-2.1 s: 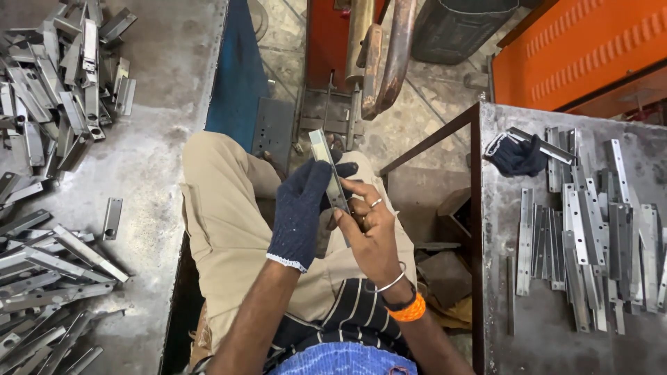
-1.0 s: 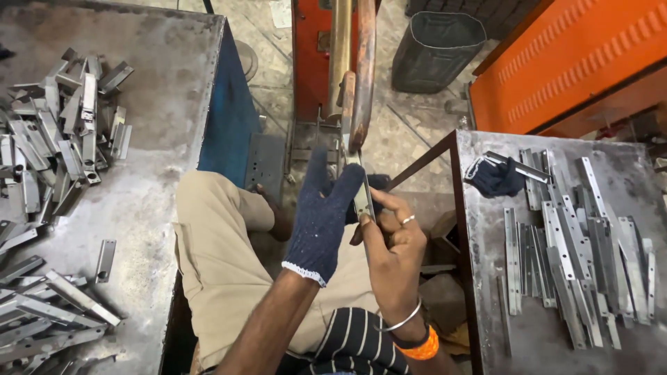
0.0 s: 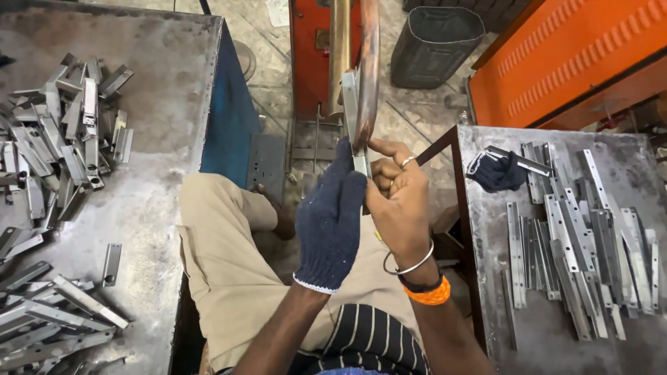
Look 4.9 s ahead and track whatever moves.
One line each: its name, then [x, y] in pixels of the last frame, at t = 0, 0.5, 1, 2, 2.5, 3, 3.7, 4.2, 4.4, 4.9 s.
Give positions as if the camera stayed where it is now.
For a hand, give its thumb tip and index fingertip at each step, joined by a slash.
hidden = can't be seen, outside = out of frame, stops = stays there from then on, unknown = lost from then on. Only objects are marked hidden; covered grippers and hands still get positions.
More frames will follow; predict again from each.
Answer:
long metal channel with short insert: [354, 125] [356, 129] [340, 157] [34, 299] stops
short metal channel with hole: [112, 265] [112, 265] [112, 265] [130, 264] [136, 264] [158, 256] [390, 236] [412, 237] [417, 234] [404, 236]
long perforated metal strip: [516, 254] [516, 254] [516, 254] [516, 254] [516, 254] [516, 254] [516, 254] [516, 254] [516, 254] [520, 234]
left hand: [352, 180]/[342, 144] [361, 185]/[344, 146] [333, 200]/[317, 167] [143, 263]/[96, 256] [176, 268]/[168, 258] [182, 255]/[165, 252] [378, 238]/[385, 234] [385, 239]/[388, 231] [379, 226]/[386, 216] [365, 225]/[379, 219]
right hand: [363, 181]/[369, 142] [357, 180]/[367, 153] [345, 212]/[355, 182] [266, 256]/[264, 251] [284, 250]/[278, 245] [279, 249]/[278, 244] [377, 222]/[378, 225] [507, 261]/[511, 260] [516, 278]/[527, 281] [528, 257]/[532, 257]

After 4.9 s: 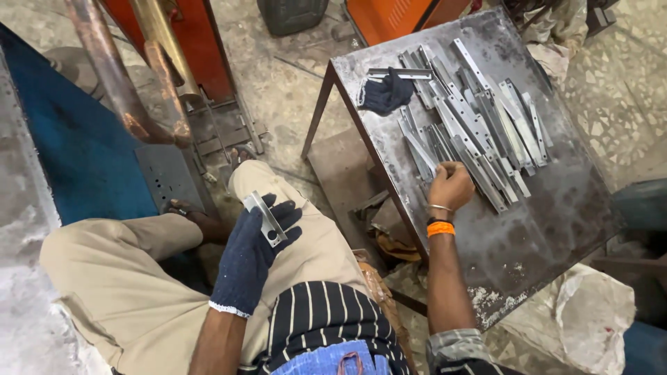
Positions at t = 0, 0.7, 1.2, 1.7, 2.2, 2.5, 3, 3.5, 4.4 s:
short metal channel with hole: [265, 219] [116, 289] [67, 298] hidden hidden hidden hidden hidden hidden
long perforated metal strip: [420, 152] [195, 239] [167, 244] [156, 237] [169, 234] [171, 230] [166, 234] [166, 235] [173, 209]
left hand: [252, 213]/[272, 197] [181, 241]/[189, 223] [177, 242]/[192, 229] [171, 242]/[183, 212] [182, 239]/[191, 218] [184, 239]/[200, 223] [176, 239]/[194, 211] [167, 234]/[187, 210] [185, 214]/[213, 201]
right hand: [439, 169]/[442, 168] [237, 246]/[232, 234] [210, 266]/[202, 246] [215, 255]/[212, 240] [214, 258]/[218, 249] [217, 256]/[223, 247] [217, 255]/[223, 250] [214, 261]/[212, 246] [219, 243]/[226, 238]

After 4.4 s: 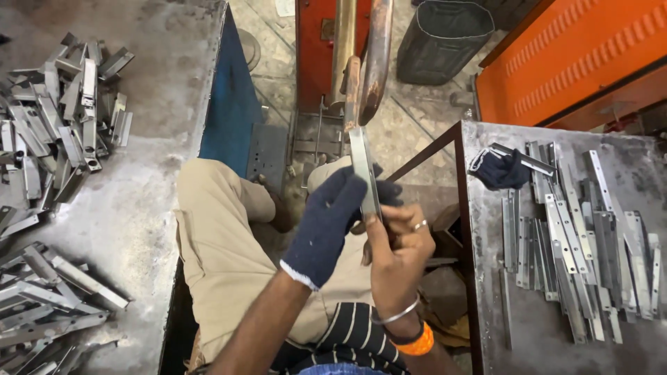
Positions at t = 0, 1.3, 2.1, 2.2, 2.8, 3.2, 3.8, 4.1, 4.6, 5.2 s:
long perforated metal strip: [365, 174] [358, 125] [370, 146] [372, 147] [246, 209] [51, 269] hidden hidden hidden hidden
left hand: [361, 182]/[378, 182] [361, 180]/[343, 134] [380, 204]/[353, 158] [367, 200]/[355, 162] [226, 204]/[243, 198] [81, 279]/[85, 265] [299, 182]/[307, 174] [393, 209]/[401, 207] [402, 211]/[411, 209] [404, 207]/[413, 206]
right hand: [370, 217]/[377, 216] [367, 187]/[371, 138] [370, 210]/[378, 177] [372, 203]/[379, 171] [295, 219]/[294, 208] [291, 225]/[289, 214] [343, 220]/[343, 211] [444, 213]/[445, 208] [515, 236]/[522, 237] [527, 237]/[536, 236]

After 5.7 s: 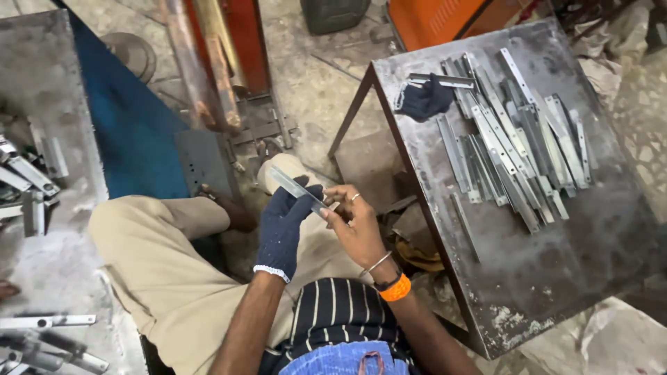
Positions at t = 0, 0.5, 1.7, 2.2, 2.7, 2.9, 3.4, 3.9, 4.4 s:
long perforated metal strip: [300, 192] [279, 204] [248, 222] [253, 209] [242, 201] [223, 206] [218, 207] [221, 205] [230, 200]
short metal channel with hole: hidden hidden [77, 244] [220, 228] [233, 213] hidden hidden hidden hidden
left hand: [305, 196]/[304, 178] [263, 196]/[245, 174] [82, 255]/[76, 262] [190, 240]/[188, 230] [234, 229]/[201, 198] [221, 223]/[229, 202] [210, 221]/[222, 203] [215, 221]/[228, 214] [226, 219]/[236, 201]
right hand: [326, 209]/[327, 192] [301, 225]/[295, 208] [267, 235]/[255, 221] [268, 210]/[260, 211] [250, 224]/[250, 205] [244, 231]/[240, 211] [239, 238]/[232, 218] [243, 238]/[238, 216] [245, 235]/[240, 216]

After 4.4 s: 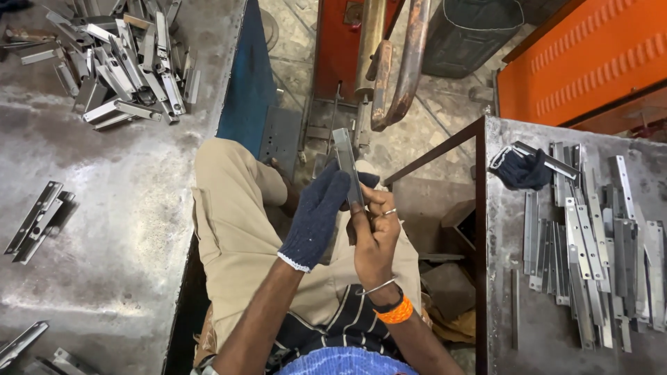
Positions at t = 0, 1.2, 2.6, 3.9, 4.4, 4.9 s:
long perforated metal strip: [348, 171] [347, 168] [413, 159] [423, 116] [422, 107] [408, 122]
left hand: [341, 185]/[349, 173] [337, 174]/[342, 163] [388, 152]/[390, 142] [404, 173]/[386, 118] [411, 169]/[386, 113] [396, 190]/[388, 158]
right hand: [354, 205]/[357, 187] [349, 204]/[354, 182] [396, 190]/[404, 176] [396, 180]/[410, 127] [394, 171]/[409, 126] [380, 195]/[398, 154]

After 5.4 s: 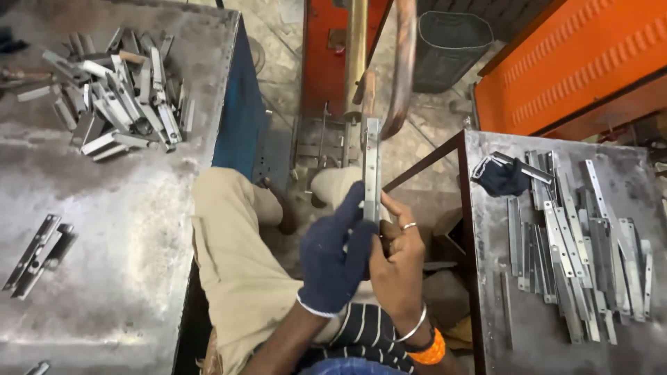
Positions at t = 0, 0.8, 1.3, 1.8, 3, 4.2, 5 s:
long perforated metal strip: [372, 172] [183, 239] outside stops
pair of welded metal channels: [38, 256] [38, 256] [38, 256] [38, 256] [25, 261] [64, 343] [64, 343]
left hand: [365, 227]/[356, 188] [175, 228]/[191, 226] [99, 302]/[92, 307] [146, 229]/[133, 230] [80, 224]/[39, 222] [140, 179]/[105, 164] [175, 135]/[152, 114]
right hand: [367, 235]/[376, 197] [263, 260]/[260, 244] [264, 268]/[261, 251] [260, 257]/[256, 242] [194, 199]/[191, 203] [196, 193]/[189, 192] [216, 165]/[198, 167]

